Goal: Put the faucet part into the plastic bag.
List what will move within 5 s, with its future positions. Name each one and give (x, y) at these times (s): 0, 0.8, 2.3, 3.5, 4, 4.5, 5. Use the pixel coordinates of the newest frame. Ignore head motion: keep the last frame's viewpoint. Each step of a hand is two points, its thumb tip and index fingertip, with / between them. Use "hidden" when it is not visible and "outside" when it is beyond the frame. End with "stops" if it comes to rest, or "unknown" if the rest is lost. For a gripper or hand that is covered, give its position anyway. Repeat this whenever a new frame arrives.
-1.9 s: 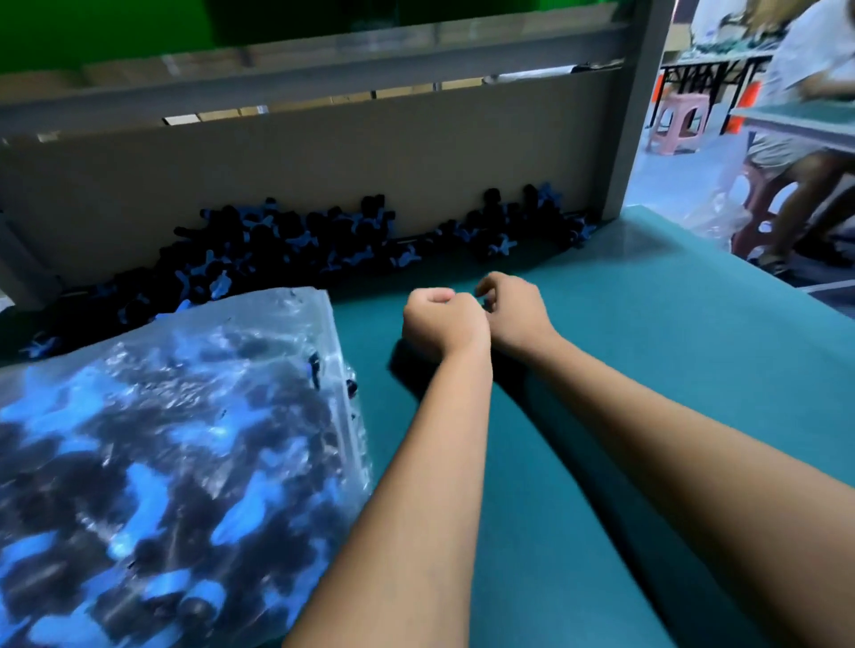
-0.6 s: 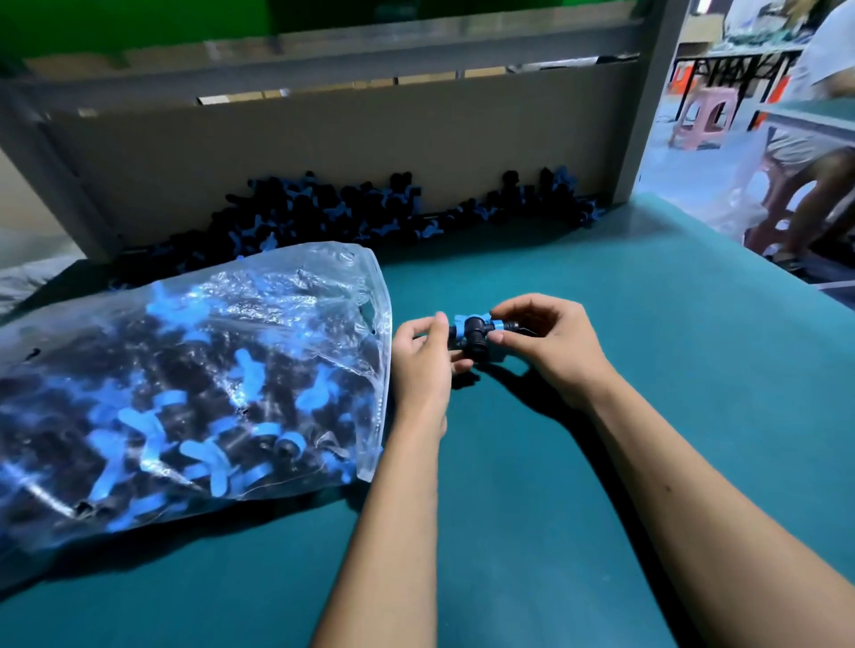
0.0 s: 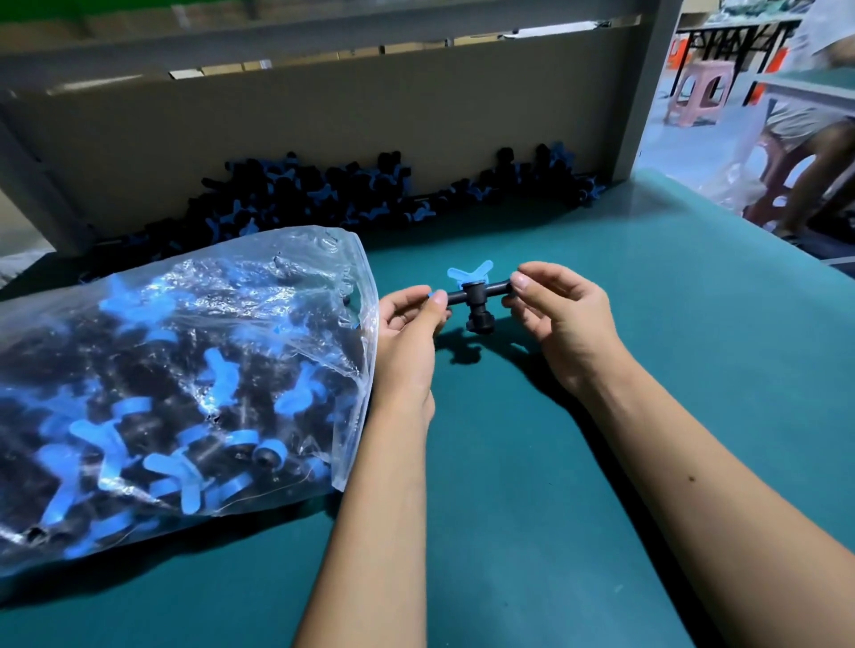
clear plastic bag of faucet parts: (180, 394) (180, 394) (126, 407) (155, 406) (194, 402) stops
black and blue faucet part: (476, 293) (475, 267) hidden hidden hidden hidden hidden
left hand: (441, 300)/(430, 295) (470, 270)/(458, 272) (364, 269)/(423, 193) (424, 249)/(459, 212) (511, 276)/(532, 248) (524, 197)/(500, 187) (521, 172)/(502, 154)
right hand: (510, 285)/(518, 279) (515, 275)/(523, 273) (351, 389)/(385, 396) (378, 375)/(400, 388) (487, 325)/(474, 333) (541, 204)/(576, 174) (517, 191)/(520, 161)

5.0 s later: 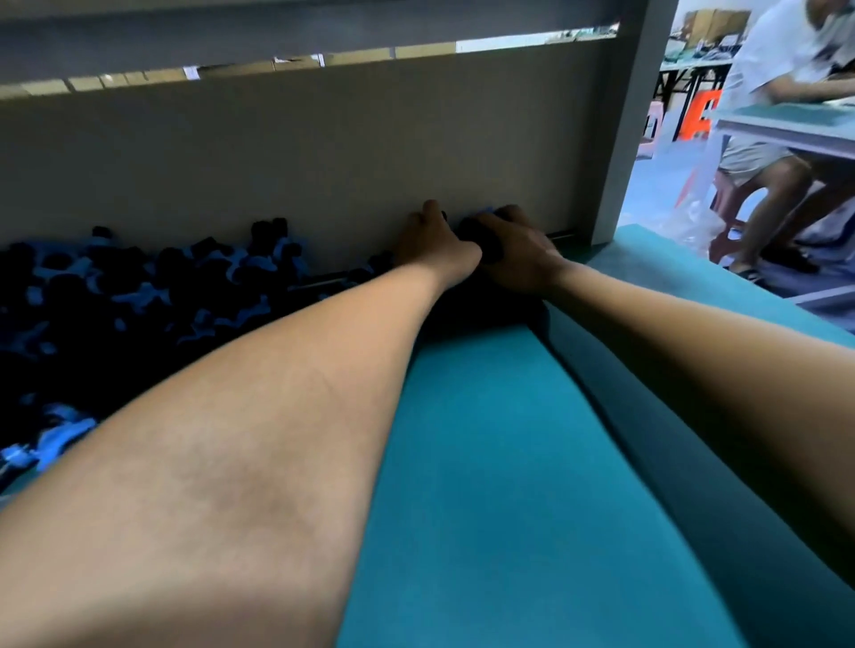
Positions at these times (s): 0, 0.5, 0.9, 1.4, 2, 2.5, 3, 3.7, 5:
black and blue faucet part: hidden hidden (439, 640) outside outside outside outside hidden hidden
left hand: (468, 243)/(439, 216) (470, 353)/(443, 342) outside/(299, 603) outside outside outside outside unknown
right hand: (465, 269)/(465, 224) (470, 424)/(447, 368) (443, 618)/(394, 565) outside outside outside outside/(479, 589) unknown

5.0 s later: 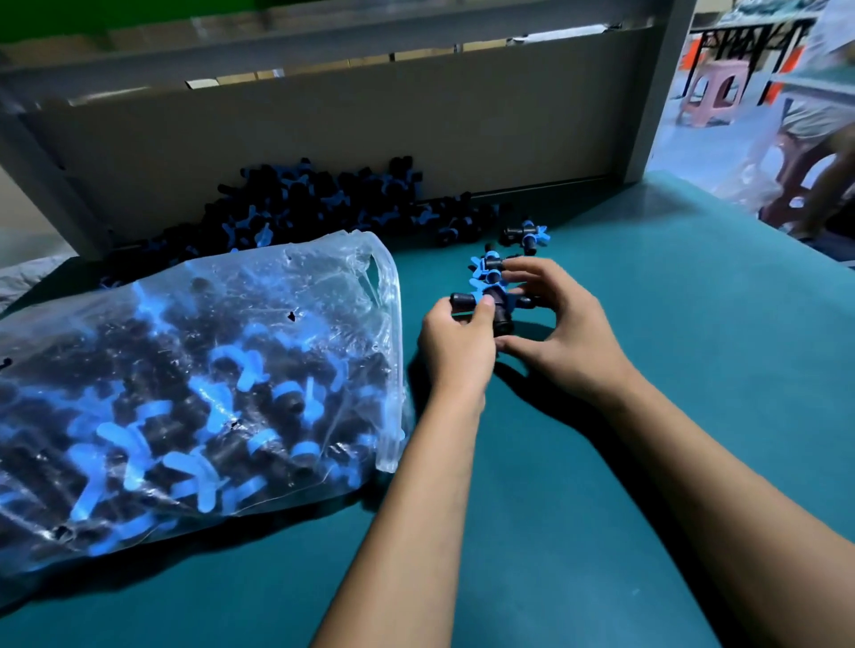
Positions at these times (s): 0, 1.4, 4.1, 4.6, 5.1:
black and blue faucet part: (492, 302) (493, 269) hidden hidden hidden
black and blue faucet part: (489, 265) (489, 265) hidden (505, 304) (507, 292)
left hand: (486, 298)/(482, 307) (504, 274)/(490, 276) (483, 264)/(502, 236) (479, 308)/(486, 294) (478, 290)/(454, 289)
right hand: (493, 345)/(501, 274) (521, 294)/(527, 277) (479, 294)/(481, 296) (540, 297)/(530, 286) (530, 292)/(527, 288)

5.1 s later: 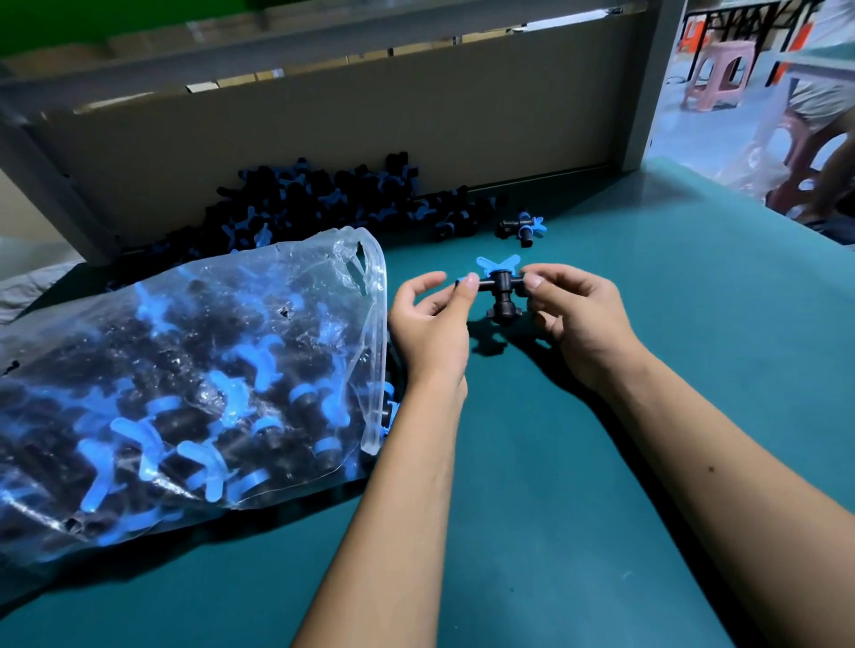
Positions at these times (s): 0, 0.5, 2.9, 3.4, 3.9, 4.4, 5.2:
black and blue faucet part: (522, 227) (522, 227) (522, 227) (509, 245) (492, 290) (493, 284) (486, 273)
left hand: (472, 282)/(448, 282) (481, 293)/(472, 287) (469, 273)/(486, 253) (455, 312)/(470, 294) (465, 289)/(463, 295) (460, 291)/(462, 289) (454, 278)/(451, 284)
right hand: (523, 282)/(520, 278) (508, 295)/(510, 287) (484, 256)/(481, 259) (518, 262)/(529, 256) (513, 290)/(513, 270) (521, 281)/(521, 264) (524, 268)/(530, 262)

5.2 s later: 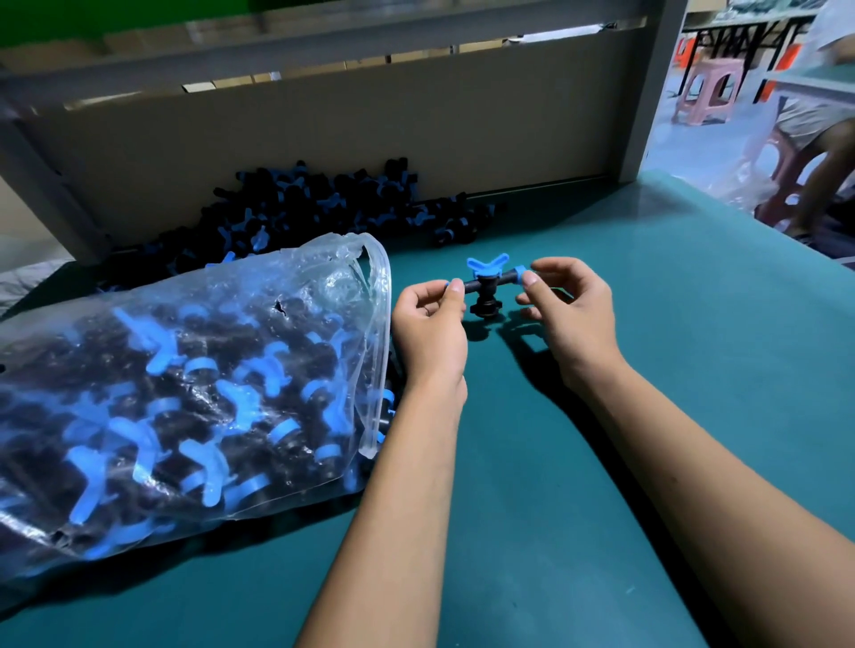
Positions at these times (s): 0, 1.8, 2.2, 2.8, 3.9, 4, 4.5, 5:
clear plastic bag of faucet parts: (194, 394) (121, 414) (193, 397) stops
black and blue faucet part: hidden hidden hidden hidden (497, 305) (496, 312) (481, 294) (486, 299)
left hand: (455, 286)/(451, 292) (357, 242)/(423, 179) (438, 245)/(465, 209) (437, 314)/(441, 294) (484, 302)/(477, 306) (467, 312)/(468, 310) (453, 285)/(450, 286) (478, 302)/(452, 292)

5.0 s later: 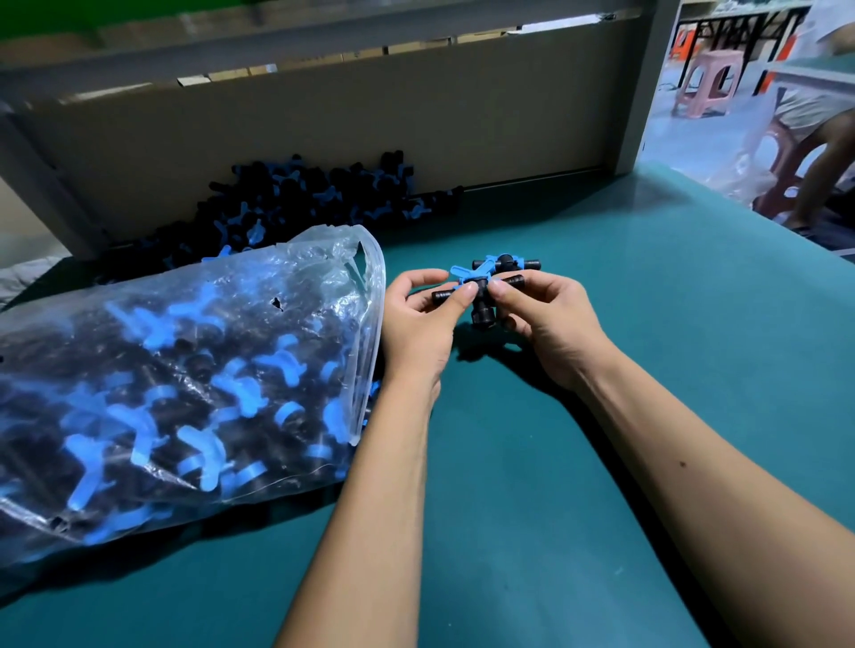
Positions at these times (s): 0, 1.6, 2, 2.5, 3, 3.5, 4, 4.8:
clear plastic bag of faucet parts: (184, 385) (99, 412) (103, 413) (134, 414) (180, 394) stops
black and blue faucet part: (506, 265) (506, 265) (506, 265) (501, 263) (512, 279) (483, 269) (494, 259) (490, 248)
left hand: (472, 292)/(446, 283) (339, 242)/(413, 165) (353, 238)/(428, 176) (377, 209)/(422, 157) (481, 300)/(490, 276) (462, 290)/(456, 284) (457, 270)/(436, 262) (468, 251)/(454, 248)

